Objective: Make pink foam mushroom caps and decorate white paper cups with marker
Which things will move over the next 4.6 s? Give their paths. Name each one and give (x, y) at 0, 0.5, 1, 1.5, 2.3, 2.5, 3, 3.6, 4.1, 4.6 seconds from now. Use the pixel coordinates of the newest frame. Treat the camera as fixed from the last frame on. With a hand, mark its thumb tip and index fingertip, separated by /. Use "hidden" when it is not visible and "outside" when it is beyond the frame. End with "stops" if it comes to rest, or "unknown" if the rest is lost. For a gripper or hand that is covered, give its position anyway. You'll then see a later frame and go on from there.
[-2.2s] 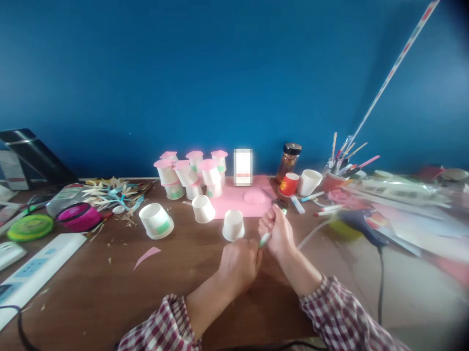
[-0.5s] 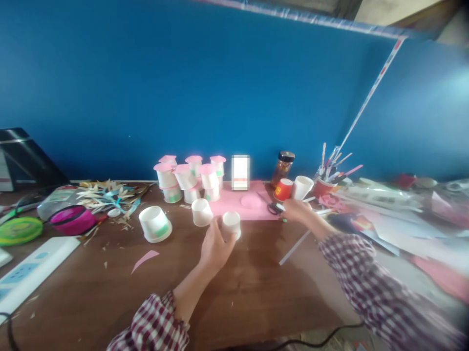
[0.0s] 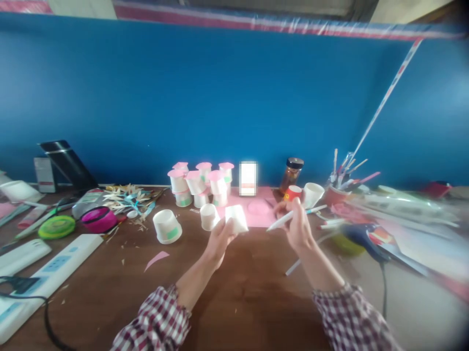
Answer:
white marker with green end: (284, 220) (275, 228) (278, 227) (275, 235) stops
white paper cup: (236, 219) (239, 219) (241, 221) (243, 222) stops
left hand: (232, 219)/(238, 218) (232, 217)/(242, 220) (233, 219)/(244, 219) (237, 221)/(243, 224) (241, 224)/(246, 225) stops
right hand: (296, 197)/(276, 211) (260, 225)/(259, 223) (264, 223)/(262, 225) (256, 230)/(255, 232) stops

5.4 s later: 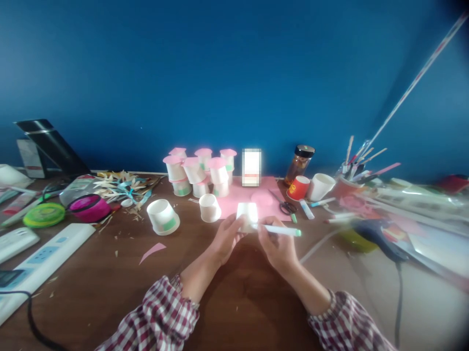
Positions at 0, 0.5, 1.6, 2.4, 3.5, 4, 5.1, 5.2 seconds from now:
right hand: (259, 228)/(259, 229) (259, 230)/(259, 233) (261, 226)/(261, 226) (262, 225)/(261, 226) (265, 222)/(263, 225) stops

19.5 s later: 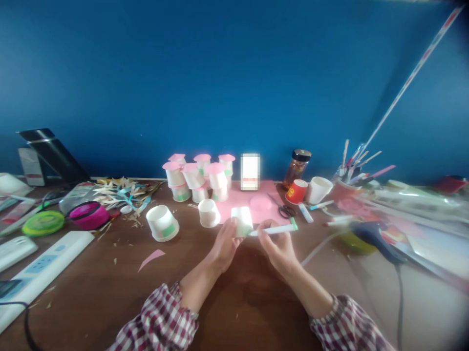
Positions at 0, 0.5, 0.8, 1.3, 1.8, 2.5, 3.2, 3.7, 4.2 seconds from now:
right hand: (259, 230)/(260, 235) (260, 228)/(261, 233) (260, 227)/(260, 233) (260, 228)/(261, 233) (265, 224)/(265, 226) (260, 226)/(261, 231) stops

